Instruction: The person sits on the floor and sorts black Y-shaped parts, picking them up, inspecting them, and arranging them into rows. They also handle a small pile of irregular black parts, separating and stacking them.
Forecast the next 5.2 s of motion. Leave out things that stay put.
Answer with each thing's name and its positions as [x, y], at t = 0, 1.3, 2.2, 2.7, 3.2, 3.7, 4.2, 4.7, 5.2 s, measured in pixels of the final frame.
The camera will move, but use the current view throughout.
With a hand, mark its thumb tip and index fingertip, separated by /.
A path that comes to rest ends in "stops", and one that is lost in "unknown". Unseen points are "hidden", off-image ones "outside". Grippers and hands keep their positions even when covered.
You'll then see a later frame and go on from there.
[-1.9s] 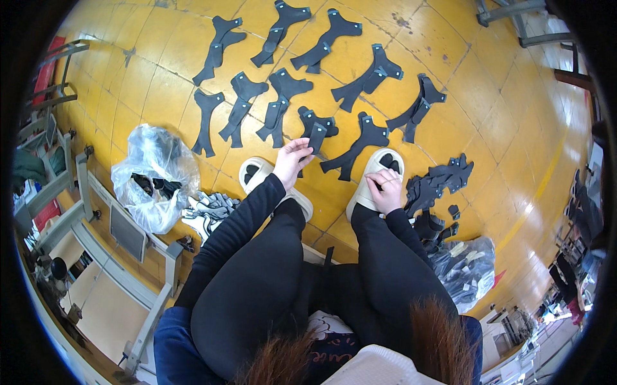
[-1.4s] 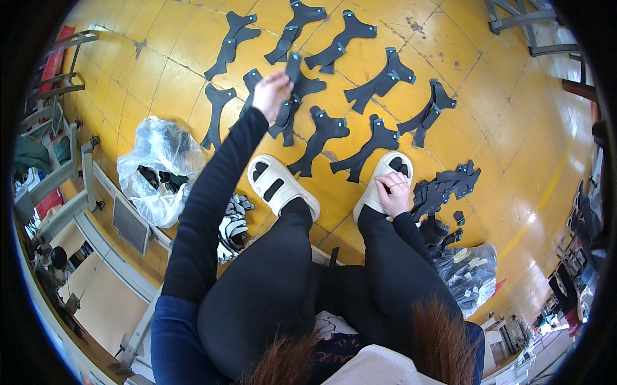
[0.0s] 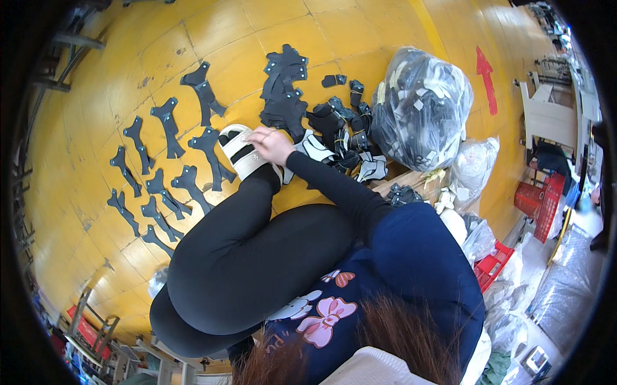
stack of small black pieces: [356, 92] [236, 119] [184, 187] [189, 185] [175, 193] [174, 192] [171, 194] [183, 194] [194, 208]
yellow rubber band: [356, 92] [236, 123] [177, 188] [181, 192] [176, 178] [171, 162] [177, 163] [189, 160] [200, 162]
left hand: [284, 186]/[292, 171] [198, 209]/[203, 199] [201, 186]/[198, 175] [206, 195]/[203, 180] [178, 194]/[186, 173] [179, 189]/[183, 179] [178, 191]/[180, 182] [195, 191]/[189, 187] [205, 202]/[201, 202]
right hand: [256, 143]/[252, 141] [247, 132]/[238, 103] [196, 183]/[199, 180] [204, 190]/[209, 196] [188, 96]/[186, 81] [184, 178]/[175, 173] [190, 181]/[187, 177] [199, 175]/[197, 170] [209, 174]/[206, 170]

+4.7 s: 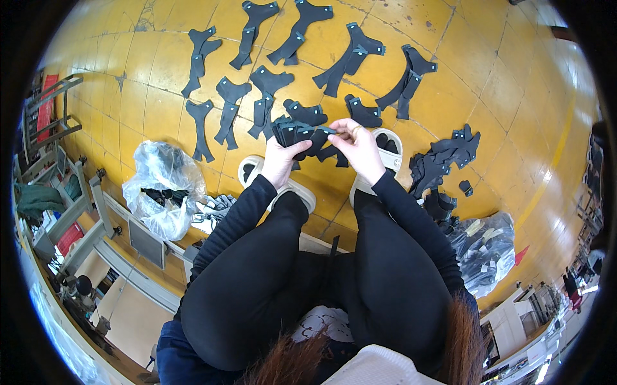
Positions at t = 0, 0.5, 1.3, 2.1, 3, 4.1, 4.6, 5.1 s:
stack of small black pieces: [300, 137] [274, 139] [308, 141] [307, 144] [303, 145] [308, 142] [315, 142] [312, 138]
yellow rubber band: [356, 130] [353, 136] [353, 133] [350, 141] [346, 141] [373, 142] [389, 142] [388, 143]
left hand: [309, 143]/[304, 130] [286, 144]/[282, 138] [300, 130]/[314, 128] [301, 138]/[313, 133] [309, 146]/[308, 136] [302, 139]/[319, 122] [313, 148]/[325, 132] [315, 146]/[322, 129]
right hand: [332, 138]/[333, 130] [335, 143]/[333, 134] [326, 148]/[329, 136] [322, 159]/[320, 149] [325, 156]/[324, 148] [338, 156]/[331, 140] [346, 155]/[343, 136] [344, 148]/[347, 134]

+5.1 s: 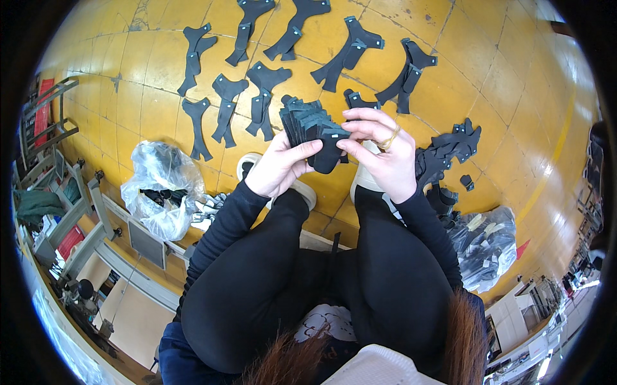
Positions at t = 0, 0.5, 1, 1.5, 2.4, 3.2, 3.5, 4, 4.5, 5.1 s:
stack of small black pieces: [312, 135] [307, 133] [305, 132] [304, 133] [272, 123] [291, 136] [304, 143] [298, 142] [307, 146] [311, 146]
yellow rubber band: [390, 139] [401, 153] [392, 138] [388, 135] [388, 132] [363, 141] [356, 143] [364, 137] [371, 130] [361, 132]
small black piece with teal label: hidden hidden hidden hidden [356, 134] [346, 147] [335, 160] [352, 136] hidden hidden
left hand: [315, 142]/[322, 125] [309, 137]/[309, 119] [312, 139]/[311, 121] [313, 140]/[311, 121] [282, 124]/[278, 117] [295, 139]/[292, 133] [317, 148]/[313, 139] [310, 147]/[309, 142] [314, 148]/[317, 142] [320, 154]/[319, 145]
right hand: [345, 144]/[348, 130] [347, 151]/[358, 148] [350, 143]/[360, 140] [351, 141]/[360, 141] [356, 135]/[361, 135] [352, 145]/[352, 128] [334, 152]/[331, 147] [352, 131]/[355, 123] [350, 139]/[347, 132] [339, 141]/[338, 134]

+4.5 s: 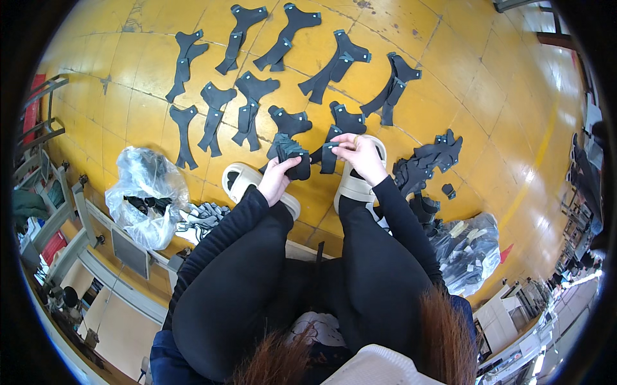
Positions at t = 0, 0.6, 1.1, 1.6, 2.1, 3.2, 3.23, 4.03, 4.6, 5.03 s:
stack of small black pieces: [292, 157] [296, 157] [291, 151] [299, 152] [298, 148] [311, 150] stops
left hand: [299, 158]/[302, 153] [306, 165]/[304, 156] [296, 152]/[299, 147] [290, 146]/[301, 140] [297, 145]/[303, 138] [298, 146]/[307, 140] [298, 146]/[307, 140] [301, 151]/[306, 145] [298, 147]/[302, 140] [299, 148]/[301, 144]
right hand: [334, 150]/[332, 144] [324, 152]/[323, 145] [336, 138]/[335, 132] [327, 146]/[326, 137] [327, 147]/[326, 138] [322, 148]/[323, 139] stops

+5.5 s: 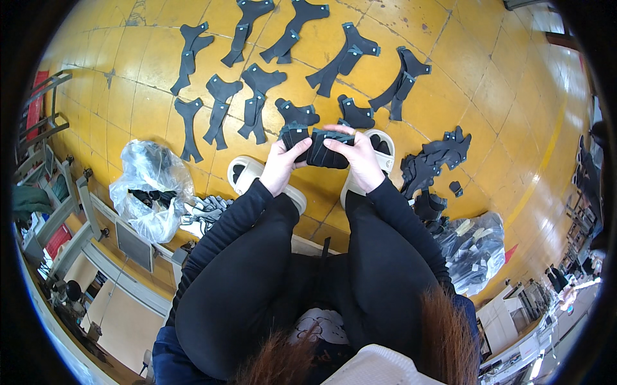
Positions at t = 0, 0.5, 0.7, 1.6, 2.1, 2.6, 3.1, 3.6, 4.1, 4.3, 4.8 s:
stack of small black pieces: [317, 147] [322, 148] [325, 147] [319, 145] [322, 147] [331, 144] [326, 154] [332, 155] stops
left hand: [303, 139]/[308, 134] [309, 143]/[318, 139] [309, 143]/[320, 135] [313, 147]/[317, 139] [312, 148]/[317, 141] [301, 135]/[314, 129] [311, 161]/[322, 142] [308, 144]/[320, 136] [283, 132]/[289, 133] [272, 122]/[285, 136] [276, 123]/[308, 131]
right hand: [329, 141]/[329, 134] [328, 143]/[330, 134] [331, 142]/[331, 128] [325, 147]/[322, 130] [325, 149]/[327, 141] [339, 136]/[338, 127] [322, 152]/[318, 137] [326, 153]/[324, 144] [323, 160]/[320, 149] [325, 158]/[322, 148] [326, 156]/[323, 143]

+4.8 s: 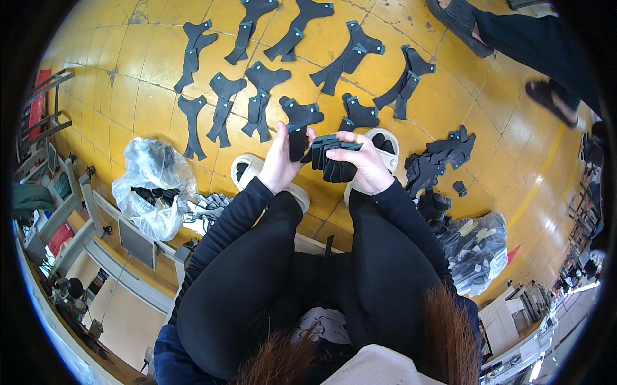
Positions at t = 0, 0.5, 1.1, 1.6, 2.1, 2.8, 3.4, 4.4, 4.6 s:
stack of small black pieces: [334, 158] [320, 149] [311, 141] [303, 138] [297, 137] [280, 143] [386, 212] [402, 186] [401, 213]
yellow rubber band: hidden hidden [372, 133] [370, 130] [375, 131] [379, 147] [408, 218] [438, 197] [431, 210]
left hand: [279, 121]/[311, 129] [321, 149]/[327, 140] [318, 148]/[317, 131] [315, 146]/[311, 128] [309, 141]/[305, 127] [293, 139]/[301, 136] [356, 229]/[343, 227] [361, 201]/[359, 188] [385, 224]/[376, 208]
right hand: [329, 154]/[326, 142] [324, 143]/[325, 131] [339, 138]/[340, 129] [337, 136]/[340, 130] [348, 134]/[349, 131] [360, 153]/[352, 139] [376, 256]/[396, 205] [409, 229]/[419, 200] [407, 238]/[414, 210]

